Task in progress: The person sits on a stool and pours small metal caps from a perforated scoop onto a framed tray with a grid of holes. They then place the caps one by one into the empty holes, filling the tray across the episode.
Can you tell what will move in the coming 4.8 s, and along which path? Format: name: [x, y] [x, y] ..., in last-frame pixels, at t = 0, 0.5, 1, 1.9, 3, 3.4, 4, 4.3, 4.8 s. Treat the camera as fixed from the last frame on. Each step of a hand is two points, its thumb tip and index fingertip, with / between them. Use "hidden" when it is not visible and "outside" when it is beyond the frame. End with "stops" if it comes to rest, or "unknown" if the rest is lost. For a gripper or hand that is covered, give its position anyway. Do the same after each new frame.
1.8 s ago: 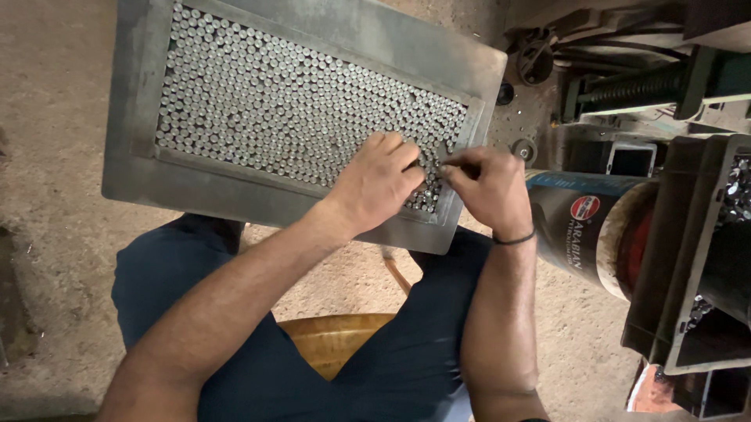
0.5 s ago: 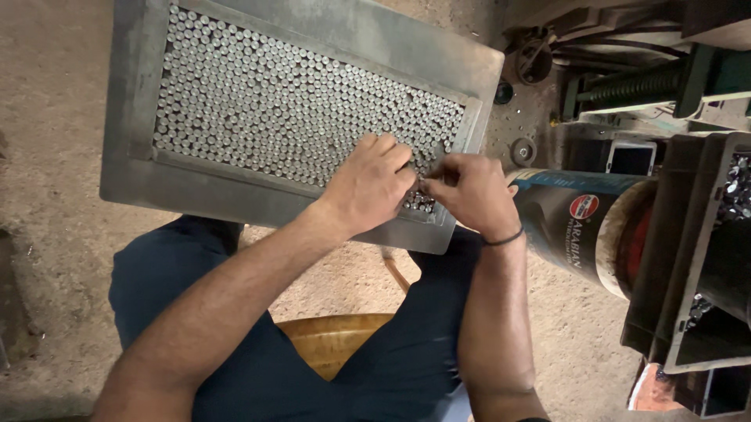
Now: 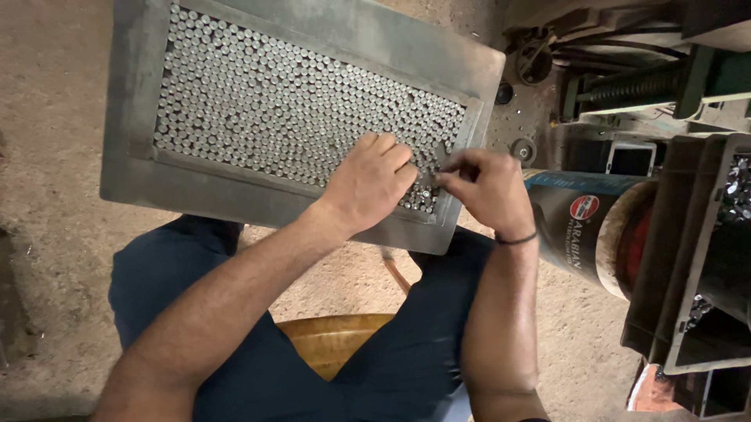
right hand: [439, 181]/[444, 171] [440, 188]/[444, 178] [442, 192]/[450, 184] [437, 194]/[445, 184] [439, 198]/[441, 189] [438, 192]/[448, 185] [433, 195]/[434, 184] [433, 187]/[435, 177] [424, 194]/[433, 185]

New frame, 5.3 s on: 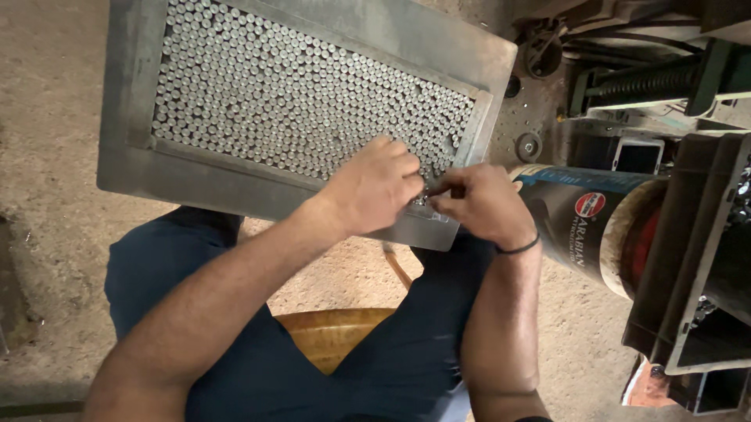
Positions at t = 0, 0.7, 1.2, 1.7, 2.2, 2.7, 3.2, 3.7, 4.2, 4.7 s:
small metal cap: hidden hidden [432, 187] [438, 199] [442, 190] [446, 176] [446, 168] hidden hidden hidden
left hand: [406, 196]/[404, 195] [407, 191]/[403, 192] [417, 204]/[418, 199] [418, 205]/[417, 200] [419, 198]/[420, 193] [419, 183]/[415, 180] [422, 156]/[401, 151] [406, 193]/[402, 194] [405, 196]/[399, 195] [278, 95]/[286, 107]
right hand: [436, 199]/[437, 189] [437, 189]/[439, 178] [442, 194]/[445, 182] [445, 203]/[446, 191] [448, 193]/[451, 183] [450, 179]/[456, 169] [449, 173]/[454, 164] [459, 155]/[464, 148] [468, 150]/[471, 145] [483, 136]/[487, 130]

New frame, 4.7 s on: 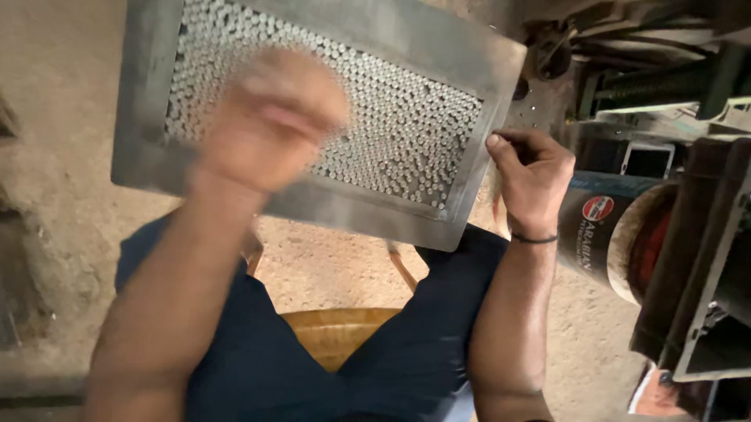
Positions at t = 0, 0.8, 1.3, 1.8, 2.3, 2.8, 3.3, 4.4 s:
small bunch of metal caps: hidden hidden hidden hidden hidden [509, 182] [472, 173] [457, 175]
left hand: [290, 94]/[297, 106] outside/[315, 47] outside/[339, 15] outside/[336, 29] [383, 73]/[356, 95] [448, 224]/[459, 161] [441, 216]/[454, 158] [425, 220]/[444, 159]
right hand: [491, 138]/[495, 132] [697, 157]/[708, 144] unknown

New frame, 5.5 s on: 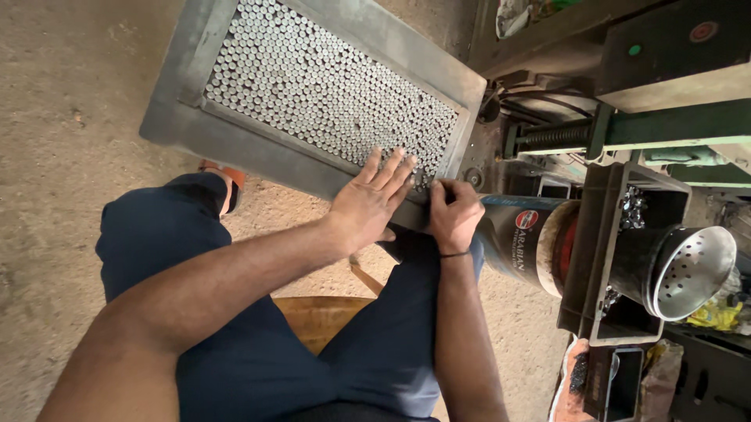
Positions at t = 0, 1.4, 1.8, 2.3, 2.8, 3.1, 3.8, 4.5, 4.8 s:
left hand: [389, 237]/[409, 177] [415, 189]/[411, 179] [423, 182]/[413, 180] [419, 159]/[419, 155] [396, 110]/[390, 102] [394, 124]/[386, 115] [393, 156]/[390, 147] [388, 154]/[384, 146] [383, 161]/[380, 153]
right hand: [437, 179]/[442, 179] [441, 179]/[444, 177] [431, 186]/[433, 181] [449, 175]/[455, 181] [383, 202]/[434, 173] [430, 200]/[479, 177] [706, 321]/[701, 313] [670, 251]/[653, 260] [696, 261]/[677, 264]

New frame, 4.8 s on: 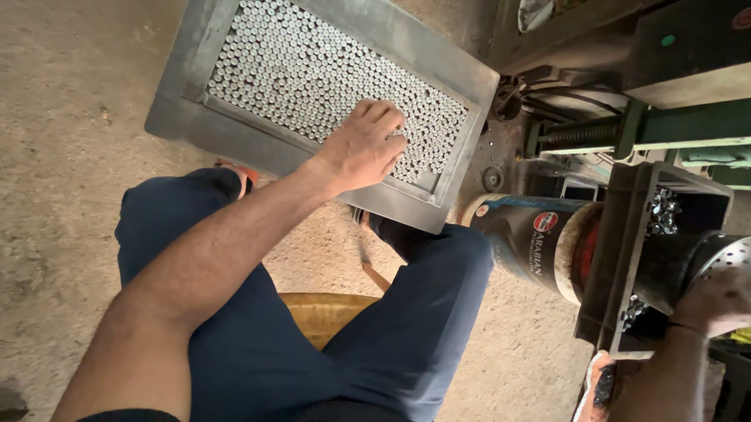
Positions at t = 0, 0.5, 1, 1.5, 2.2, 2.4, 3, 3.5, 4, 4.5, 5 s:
left hand: [395, 158]/[391, 150] [418, 226]/[427, 172] [414, 212]/[421, 152] [413, 221]/[426, 174] [411, 222]/[425, 178] [414, 222]/[419, 186] [415, 205]/[414, 175] [425, 192]/[417, 186] [435, 183]/[426, 177] [429, 172]/[424, 169] [423, 168]/[422, 164]
right hand: [738, 271]/[716, 274] [517, 192]/[517, 194] [438, 186]/[444, 173] [441, 193]/[450, 182] [446, 188]/[452, 184] [443, 196]/[447, 189] [444, 194]/[447, 188] [448, 184]/[454, 181] stops

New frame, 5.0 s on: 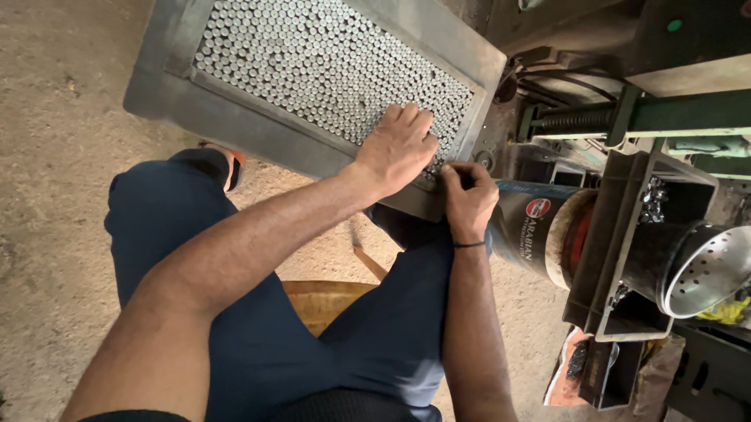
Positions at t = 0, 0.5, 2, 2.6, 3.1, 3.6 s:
left hand: [419, 151]/[418, 147] [423, 146]/[418, 139] [427, 166]/[419, 163] [428, 162]/[424, 159] [424, 160]/[423, 155] [421, 136]/[419, 132]

